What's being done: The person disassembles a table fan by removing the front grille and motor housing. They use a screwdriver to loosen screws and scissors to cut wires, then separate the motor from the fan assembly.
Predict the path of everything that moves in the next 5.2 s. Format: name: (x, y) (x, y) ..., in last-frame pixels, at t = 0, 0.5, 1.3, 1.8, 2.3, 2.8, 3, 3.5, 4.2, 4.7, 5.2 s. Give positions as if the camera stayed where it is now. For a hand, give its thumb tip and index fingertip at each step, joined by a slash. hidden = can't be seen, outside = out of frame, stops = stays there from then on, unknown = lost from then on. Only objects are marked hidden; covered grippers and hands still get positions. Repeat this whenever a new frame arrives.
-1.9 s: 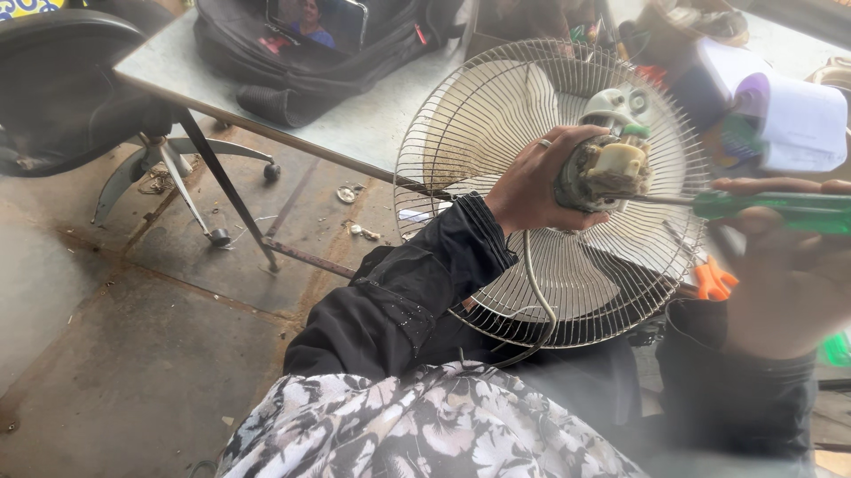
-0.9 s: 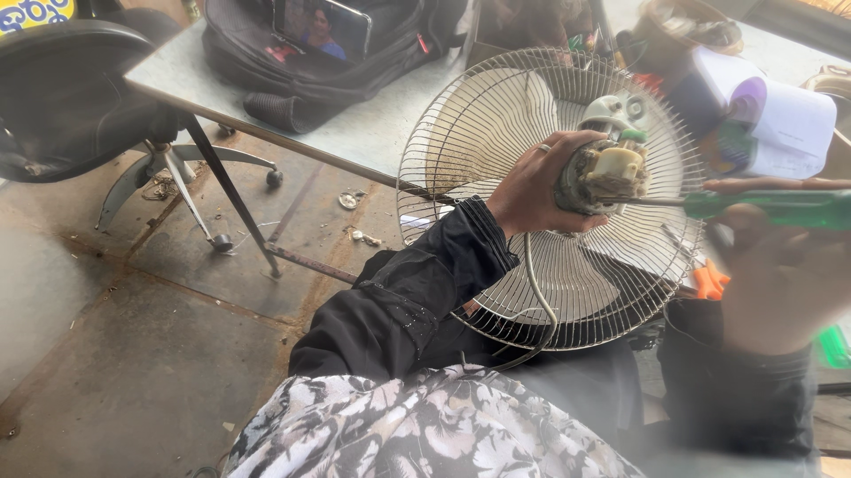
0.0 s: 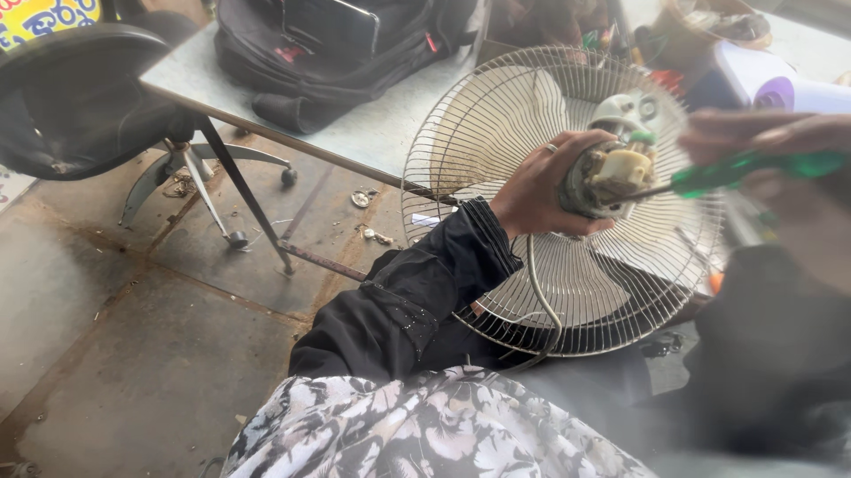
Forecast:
green-handled screwdriver: (715, 175) (716, 157) (715, 171) (716, 163) (702, 188) (712, 186) (719, 185) (724, 199) (727, 188) (835, 275) (613, 228)
right hand: (754, 162)/(744, 131) (751, 131)/(778, 93) (754, 157)/(790, 107) (733, 158)/(792, 117) (712, 167)/(790, 119) (728, 182)/(787, 154) (757, 176)/(806, 146) (718, 184)/(789, 160) (742, 188)/(801, 158) (753, 233)/(775, 227) (596, 212)/(622, 225)

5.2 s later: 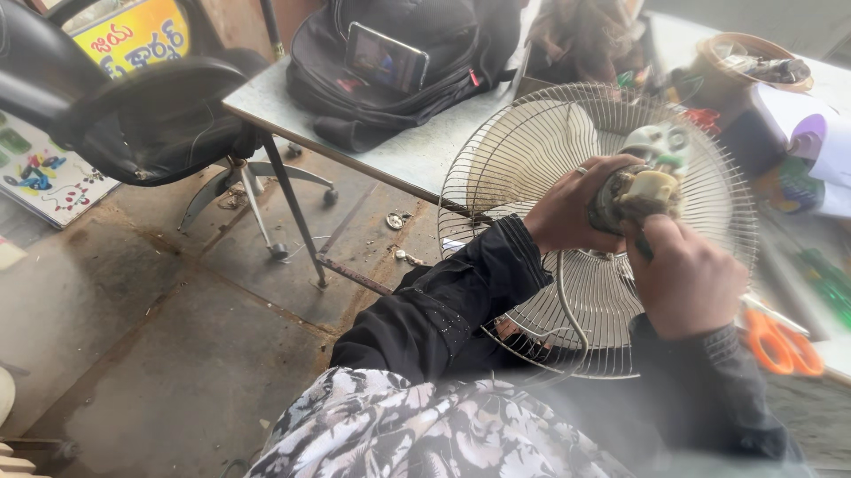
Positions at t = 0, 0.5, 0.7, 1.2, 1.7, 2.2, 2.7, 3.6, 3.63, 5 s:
green-handled screwdriver: (644, 247) (644, 247) (650, 245) (639, 249) (641, 249) (640, 247) (833, 262) (784, 247) (770, 251) (646, 279)
right hand: (627, 231)/(653, 245) (627, 235)/(649, 233) (627, 235)/(644, 228) (624, 244)/(634, 227) (625, 239)/(641, 229) (625, 243)/(636, 226) (801, 253)/(813, 254) (750, 230)/(759, 231) (740, 233)/(749, 234) (619, 263)/(628, 236)

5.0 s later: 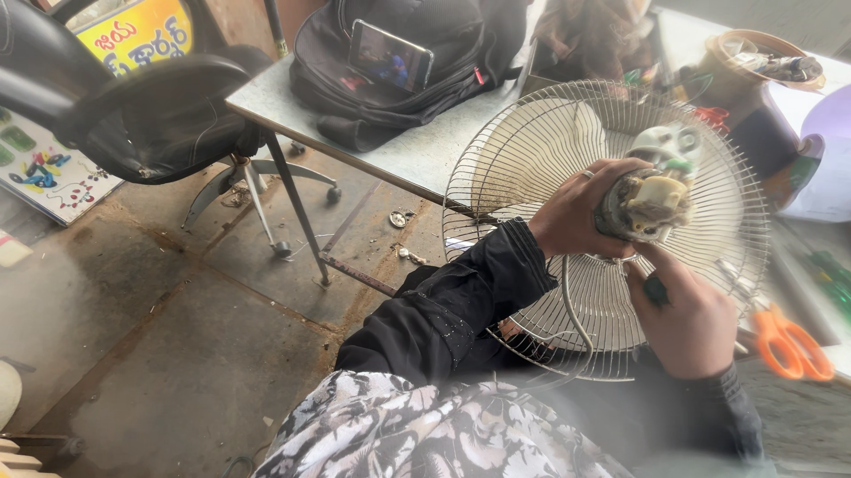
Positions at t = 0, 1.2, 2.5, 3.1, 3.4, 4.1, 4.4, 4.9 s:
green-handled screwdriver: (656, 288) (672, 304) (683, 315) (684, 317) (681, 317) (673, 314) (666, 314) (660, 315)
right hand: (627, 271)/(638, 243) (637, 286)/(661, 250) (649, 297)/(670, 266) (649, 299)/(668, 268) (649, 300)/(666, 270) (640, 299)/(660, 267) (634, 299)/(654, 268) (630, 301)/(647, 274)

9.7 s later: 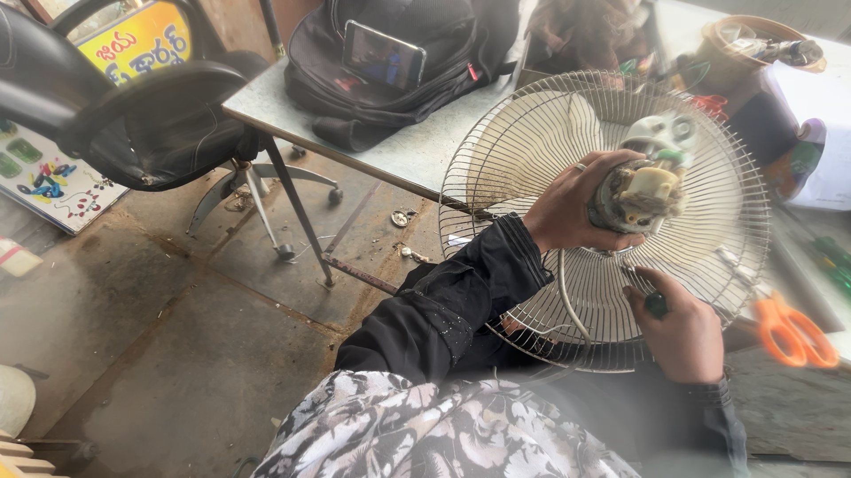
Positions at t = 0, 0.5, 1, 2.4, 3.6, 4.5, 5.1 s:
green-handled screwdriver: (656, 303) (653, 303) (654, 304) (655, 305) (656, 302) (658, 308) (630, 300)
right hand: (625, 291)/(638, 268) (623, 289)/(636, 266) (622, 290)/(637, 267) (625, 291)/(638, 268) (625, 289)/(638, 266) (627, 293)/(642, 263) (594, 289)/(623, 231)

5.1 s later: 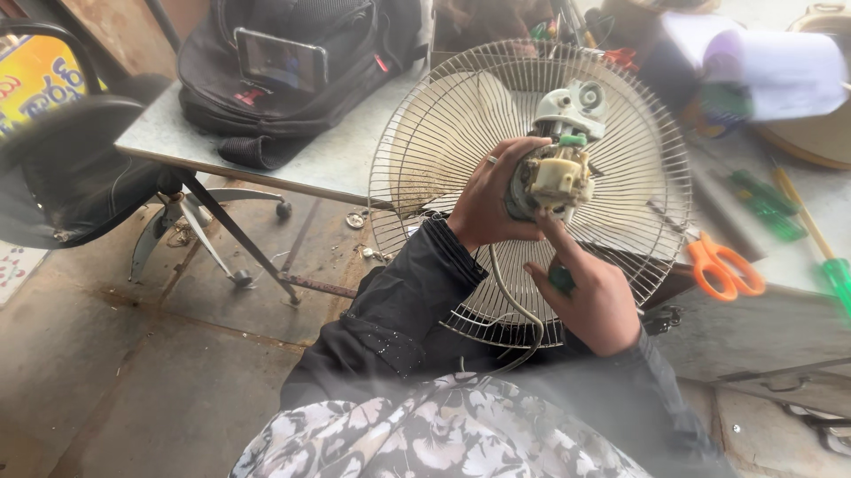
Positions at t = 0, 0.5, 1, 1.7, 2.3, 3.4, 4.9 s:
green-handled screwdriver: (561, 279) (628, 285) (615, 288) (667, 278) (737, 255) (659, 161) (630, 129)
left hand: (553, 235)/(545, 142) (555, 251)/(538, 166) (549, 276)/(535, 192) (567, 288)/(559, 196) (568, 271)/(554, 171) (566, 259)/(544, 157) (565, 250)/(549, 150)
right hand: (527, 273)/(543, 210) (586, 271)/(610, 228) (581, 278)/(600, 224) (640, 282)/(614, 228) (725, 244)/(762, 206) (733, 132)/(734, 135) (732, 39)/(699, 105)

